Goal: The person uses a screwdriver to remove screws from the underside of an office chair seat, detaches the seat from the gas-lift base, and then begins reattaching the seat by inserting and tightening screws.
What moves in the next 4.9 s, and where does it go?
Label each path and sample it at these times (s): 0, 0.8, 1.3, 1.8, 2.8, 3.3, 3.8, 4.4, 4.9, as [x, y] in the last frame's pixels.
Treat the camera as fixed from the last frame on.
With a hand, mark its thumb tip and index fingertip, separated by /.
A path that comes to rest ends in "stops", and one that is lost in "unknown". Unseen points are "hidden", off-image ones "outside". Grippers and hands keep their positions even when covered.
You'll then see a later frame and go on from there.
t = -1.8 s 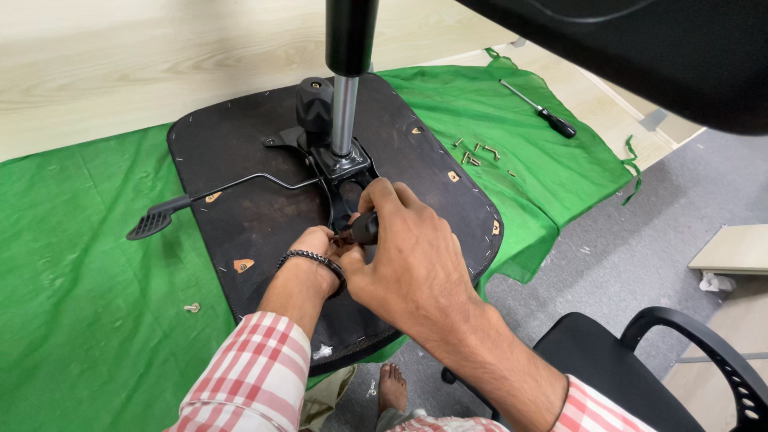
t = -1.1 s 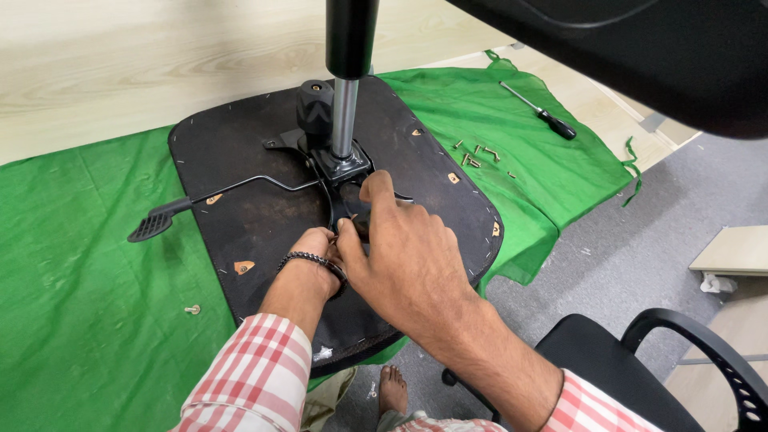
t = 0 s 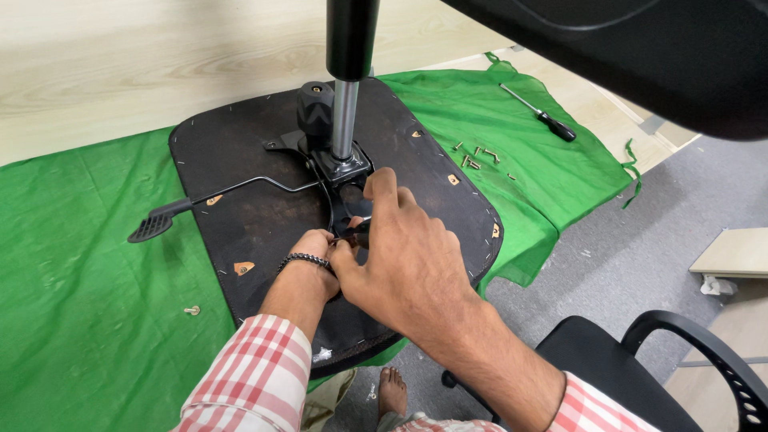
black-handled screwdriver: [358, 234] [360, 242] [368, 225] [351, 235] [359, 221] [357, 225] [352, 219] [358, 224] [354, 219]
right hand: [341, 244]/[377, 197] [346, 245]/[366, 223] [355, 223]/[388, 204] [346, 255]/[348, 213] [338, 232]/[374, 212] [339, 236]/[365, 200] [336, 240]/[370, 192] [338, 232]/[362, 201] [347, 238]/[372, 192]

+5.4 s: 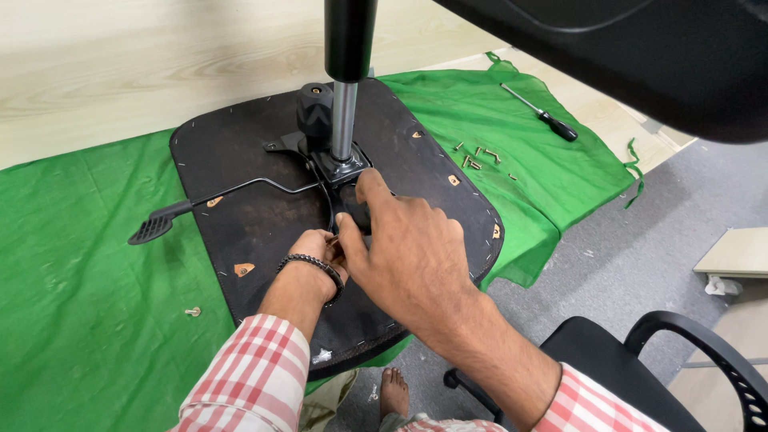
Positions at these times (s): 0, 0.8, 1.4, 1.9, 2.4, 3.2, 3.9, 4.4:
black-handled screwdriver: [358, 218] [355, 224] [350, 226] [345, 217] [340, 216] [338, 216] [367, 213] [380, 255]
left hand: [328, 233]/[337, 233] [327, 237]/[345, 235] [325, 237]/[344, 238] [322, 237]/[341, 244] [319, 243]/[323, 236] [337, 245]/[322, 250] [333, 248]/[327, 242] [338, 249]/[318, 251]
right hand: [346, 220]/[367, 196] [340, 241]/[353, 200] [345, 244]/[360, 205] [336, 236]/[359, 197] [338, 235]/[334, 196] [334, 239]/[329, 197] [354, 207]/[372, 183] [423, 242]/[413, 253]

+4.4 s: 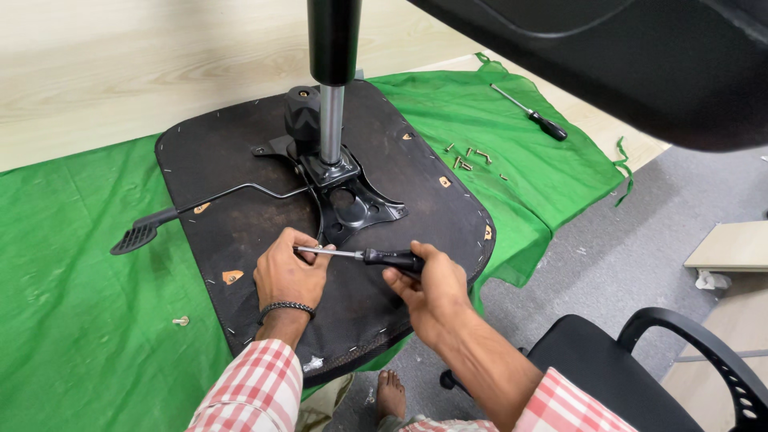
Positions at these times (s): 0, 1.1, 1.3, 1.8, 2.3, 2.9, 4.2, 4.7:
left hand: [332, 250]/[312, 252] [329, 250]/[313, 246] [327, 253]/[319, 236] [332, 253]/[317, 237] [328, 254]/[312, 235] [325, 250]/[323, 242] [328, 254]/[327, 244] [326, 252]/[315, 235]

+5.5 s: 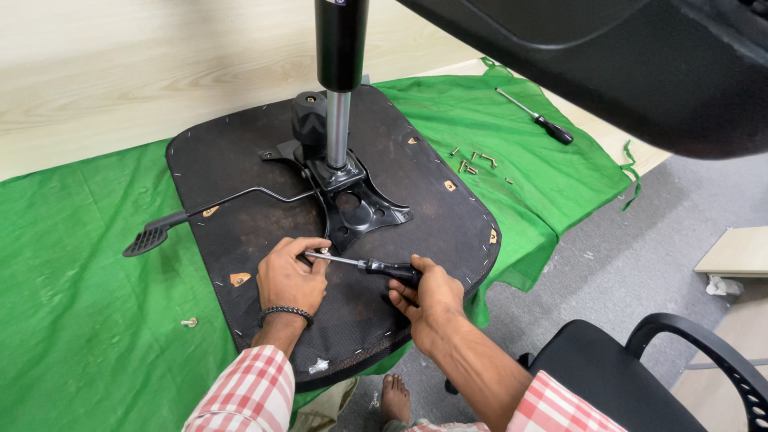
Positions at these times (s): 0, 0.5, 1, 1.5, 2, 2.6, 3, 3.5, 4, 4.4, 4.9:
left hand: [326, 258]/[326, 246] [331, 252]/[326, 243] [330, 253]/[325, 248] [330, 254]/[328, 242] [332, 253]/[325, 244] [331, 254]/[325, 240] [340, 255]/[318, 244] [342, 252]/[313, 254] [341, 249]/[317, 260] stops

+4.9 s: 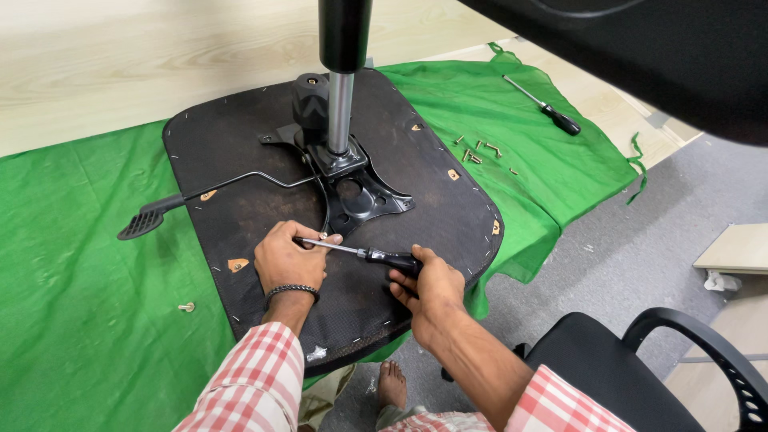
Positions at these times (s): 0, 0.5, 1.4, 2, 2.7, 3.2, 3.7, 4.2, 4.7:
black-handled screwdriver: [374, 254] [375, 256] [379, 254] [375, 255] [373, 255] [373, 255] [371, 256] [348, 258] [286, 270]
brass screw: [324, 235] [326, 237] [329, 236] [329, 233] [327, 234] [319, 237] [311, 240] [239, 254] [185, 278]
left hand: [338, 239]/[320, 247] [338, 239]/[323, 241] [335, 249]/[333, 235] [338, 234]/[324, 238] [332, 239]/[331, 230] [343, 231]/[313, 246] [313, 236]/[306, 232] [252, 252]/[246, 239] [199, 275]/[196, 266]
right hand: [419, 251]/[413, 261] [419, 250]/[414, 261] [423, 249]/[417, 260] [419, 247]/[415, 260] [417, 246]/[417, 260] [417, 247]/[414, 260] [414, 247]/[414, 259] [392, 245]/[392, 258] [328, 271]/[336, 269]

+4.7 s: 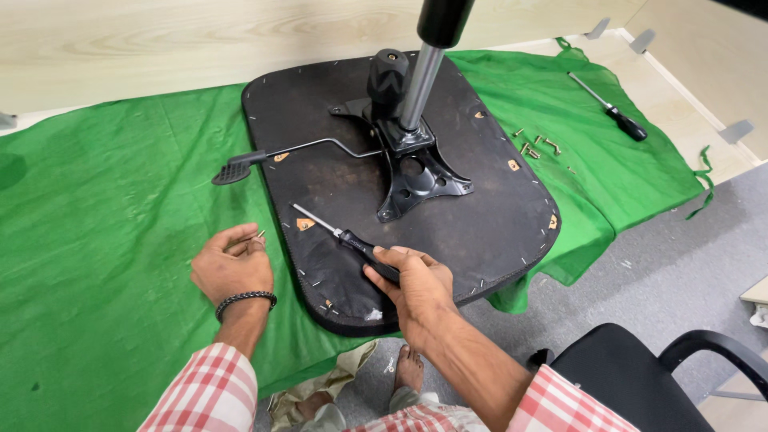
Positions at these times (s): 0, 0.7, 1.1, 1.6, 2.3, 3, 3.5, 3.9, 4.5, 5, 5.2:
black-handled screwdriver: [350, 240] [287, 261] [270, 266] [257, 283] stops
gas-lift column with tilt mechanism: [407, 130] [407, 130] [407, 130] [407, 130] [419, 135] [466, 135] [485, 137] [498, 144] [518, 134] stops
brass screw: [257, 236] [260, 256] hidden hidden [228, 278] [228, 278] [228, 278] [228, 278] [228, 278] [228, 278] hidden
left hand: [256, 240]/[254, 231] [262, 253]/[260, 250] [284, 254]/[258, 243] [272, 244]/[259, 234] [410, 223]/[361, 191] [480, 242]/[437, 195] [478, 233]/[476, 224] [516, 320]/[525, 323] [445, 215]/[445, 214] [463, 170]/[419, 119] [459, 138]/[422, 96]
right hand: [381, 249]/[387, 249] [292, 287]/[313, 272] [296, 293]/[306, 284] [417, 178]/[424, 176] [404, 69]/[408, 46] [436, 88]/[466, 45] [418, 197]/[398, 171] [389, 233]/[402, 212] [470, 226]/[479, 214] [548, 228]/[536, 218] [552, 227]/[541, 213]

